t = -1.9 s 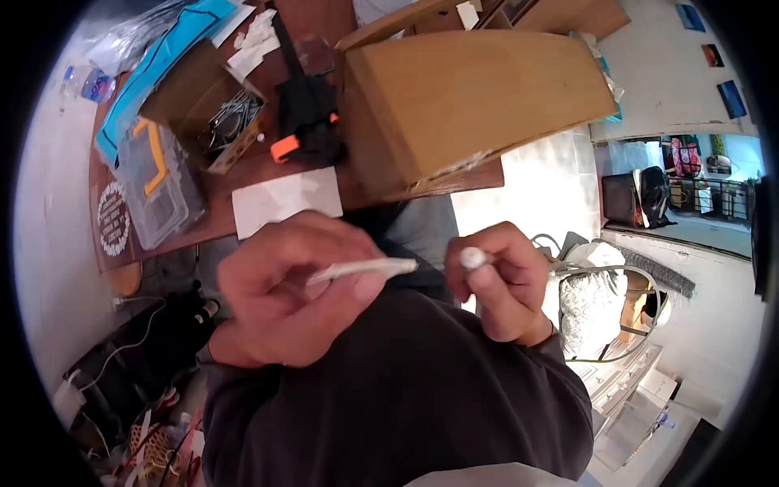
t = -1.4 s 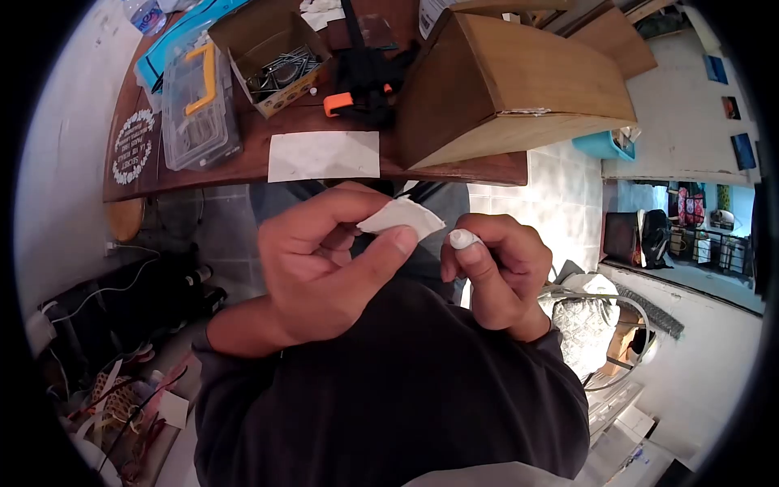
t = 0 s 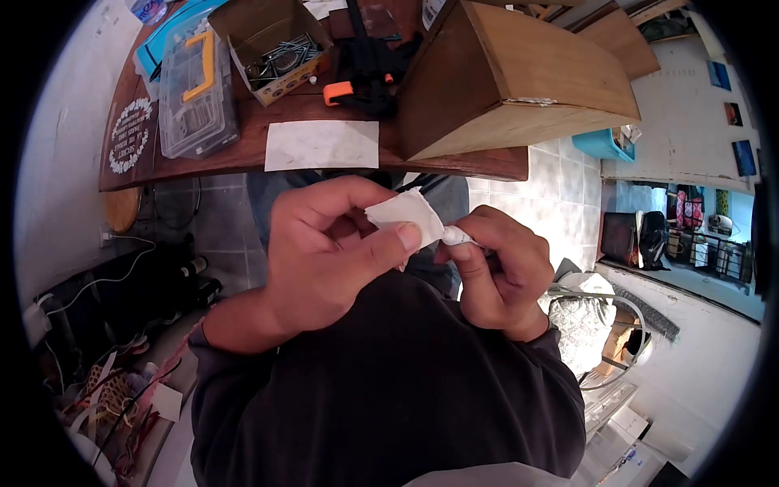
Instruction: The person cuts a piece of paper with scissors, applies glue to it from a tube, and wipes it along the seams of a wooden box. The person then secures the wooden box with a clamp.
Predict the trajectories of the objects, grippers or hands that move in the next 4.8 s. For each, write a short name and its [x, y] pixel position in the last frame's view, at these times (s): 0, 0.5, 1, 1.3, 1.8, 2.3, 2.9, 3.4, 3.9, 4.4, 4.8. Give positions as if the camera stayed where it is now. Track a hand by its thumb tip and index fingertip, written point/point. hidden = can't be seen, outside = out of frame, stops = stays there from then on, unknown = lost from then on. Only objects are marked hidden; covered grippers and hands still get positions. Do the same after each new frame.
small folded white paper: [407, 215] [413, 206] [415, 220] [418, 228] [416, 225] [386, 200] [440, 243] [434, 225] [430, 213] [430, 204] [368, 185]
small white and blue glue tube: [459, 237] [464, 242] [474, 231] [471, 237] [468, 214] [445, 199] [430, 215] [419, 200] [415, 192] [417, 184] [445, 201]
left hand: [407, 236]/[409, 211] [406, 222]/[413, 205] [409, 233]/[437, 209] [410, 241]/[432, 210] [410, 239]/[422, 209] [376, 216]/[393, 190] [434, 256]/[444, 243] [433, 240]/[434, 228] [430, 225]/[425, 211] [423, 214]/[419, 200] [366, 197]/[366, 173]
right hand: [447, 240]/[447, 228] [450, 242]/[455, 232] [458, 229]/[459, 221] [457, 237]/[458, 228] [456, 221]/[451, 207] [444, 215]/[426, 197] [427, 238]/[427, 225] [428, 233]/[420, 208] [424, 216]/[413, 198] [419, 208]/[411, 197] [450, 212]/[436, 187]

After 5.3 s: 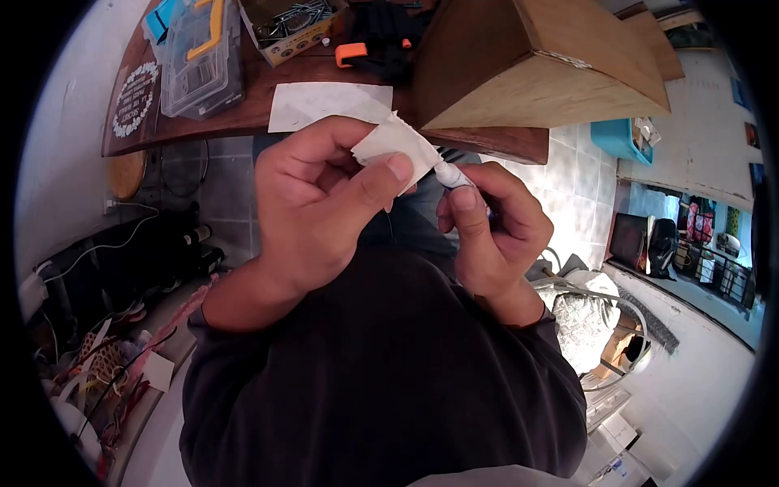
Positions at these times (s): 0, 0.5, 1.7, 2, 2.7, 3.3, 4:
small folded white paper: [397, 149] [393, 152] [548, 42] [557, 53] [554, 71] [560, 66] [540, 64]
small white and blue glue tube: [455, 179] [458, 180] [683, 169] [671, 148] [671, 134] hidden hidden
wooden box: [532, 56] [532, 56] [532, 56] [530, 57] [518, 51] [518, 52] [488, 52]
left hand: [395, 166]/[399, 147] [395, 168]/[396, 148] [539, 36]/[559, 18] [549, 48]/[559, 25] [532, 49]/[567, 39] [535, 35]/[577, 42] [513, 48]/[559, 42]
right hand: [450, 190]/[447, 170] [447, 185]/[454, 164] [685, 137]/[667, 145] [679, 115]/[654, 124] [664, 104]/[656, 94] [675, 102]/[652, 125] [669, 101]/[643, 120]

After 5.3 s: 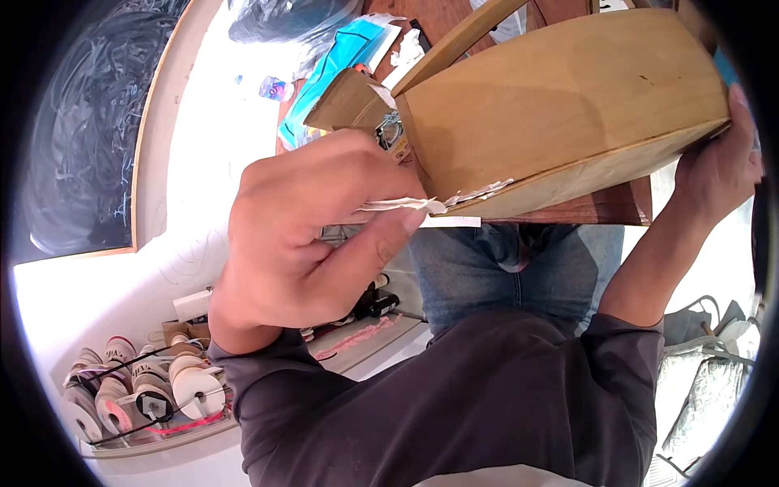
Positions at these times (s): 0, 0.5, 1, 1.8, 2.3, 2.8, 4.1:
small folded white paper: [404, 206] [454, 206] [493, 193] [467, 208] [427, 221] [393, 233] [388, 248]
left hand: [403, 222]/[403, 200] [421, 203]/[444, 188] [443, 190]/[473, 177] [421, 211]/[453, 192] [386, 228]/[421, 202] [372, 238]/[391, 218] [391, 253]/[392, 245]

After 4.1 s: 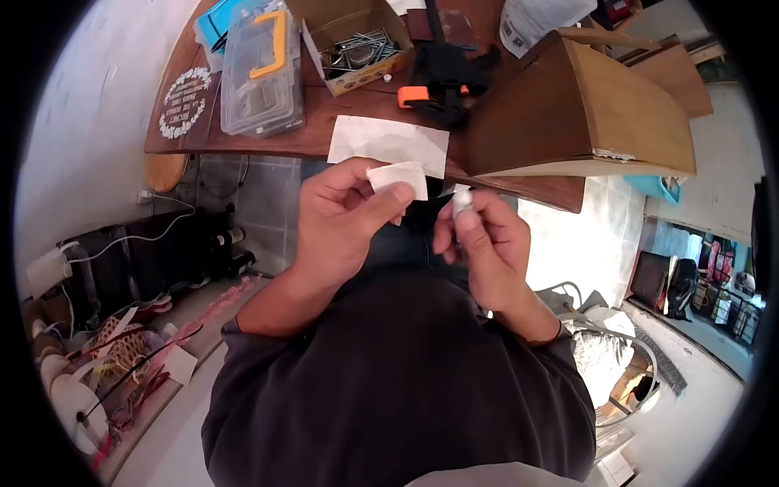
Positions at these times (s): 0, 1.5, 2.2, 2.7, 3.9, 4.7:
small folded white paper: [398, 180] [400, 155] [400, 155] [400, 155] [406, 147] [450, 229]
small white and blue glue tube: [463, 202] [463, 263] [455, 250] [447, 238] [452, 180] [471, 214]
left hand: [400, 189]/[397, 179] [453, 280]/[466, 251] [454, 264]/[457, 244] [448, 250]/[448, 238] [394, 142]/[383, 135] [432, 220]/[430, 206]
right hand: [462, 213]/[441, 213] [448, 267]/[434, 244] [446, 253]/[441, 262] [439, 242]/[440, 261] [445, 185]/[439, 171] [464, 218]/[460, 199]

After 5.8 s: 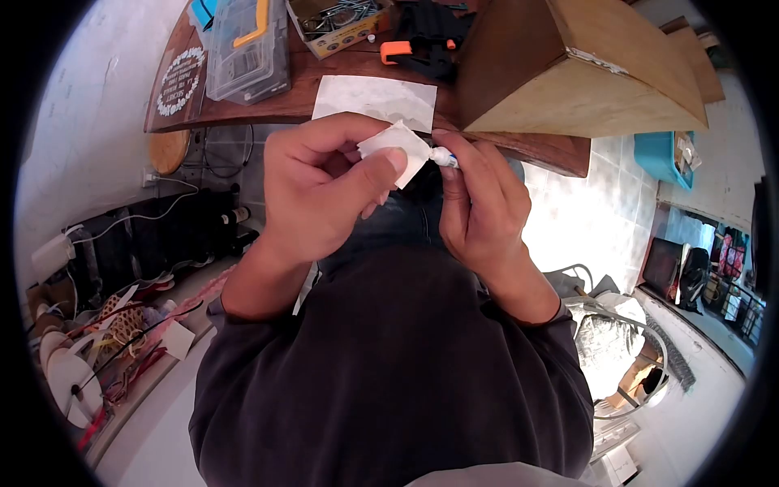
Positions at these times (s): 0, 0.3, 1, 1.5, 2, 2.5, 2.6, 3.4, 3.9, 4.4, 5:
small folded white paper: [396, 151] [410, 148] [579, 40] [572, 59] [551, 75] [552, 87] [552, 91] [556, 64] [571, 64] [592, 26] [589, 19]
small white and blue glue tube: [444, 157] [451, 158] [720, 174] [712, 139] [711, 134] hidden hidden hidden [719, 141] stops
left hand: [398, 157]/[401, 136] [407, 153]/[413, 140] [549, 37]/[578, 17] [558, 40]/[588, 32] [525, 53]/[585, 39] [503, 83]/[595, 57] [502, 78]/[594, 57] [552, 47]/[592, 38] [562, 48]/[599, 46] [609, 44]/[601, 16] [596, 38]/[593, 26]
right hand: [442, 166]/[441, 133] [453, 167]/[452, 133] [722, 138]/[707, 153] [704, 111]/[696, 98] [700, 110]/[692, 96] [720, 128]/[707, 123] [726, 130]/[712, 126] [714, 113]/[701, 115] [715, 114]/[701, 114] [718, 125]/[704, 126] [720, 125]/[705, 127]

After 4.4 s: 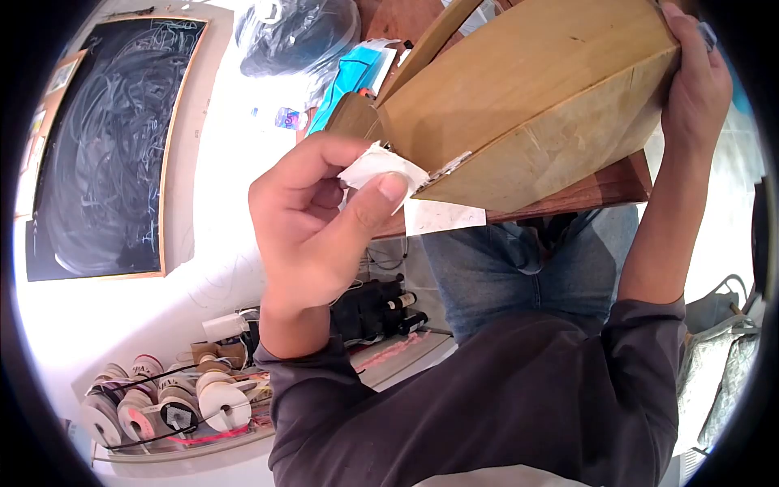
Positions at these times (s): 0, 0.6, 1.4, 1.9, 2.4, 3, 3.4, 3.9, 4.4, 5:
small folded white paper: [383, 172] [392, 156] [363, 163] [434, 149] [321, 173] [405, 213] [399, 223] [392, 223] [382, 223] [382, 223]
small white and blue glue tube: hidden hidden hidden hidden hidden [431, 241] [423, 223] hidden hidden hidden
wooden box: [529, 97] [529, 97] [533, 92] [546, 93] [535, 93] [515, 108] [515, 108] [505, 104] [530, 156] [539, 178]
left hand: [391, 180]/[382, 156] [409, 161]/[398, 156] [376, 173]/[369, 166] [424, 164]/[423, 156] [331, 173]/[325, 168] [408, 227]/[406, 206] [407, 236]/[395, 218] [471, 185]/[364, 84] [485, 245]/[390, 114] [498, 264]/[395, 136]

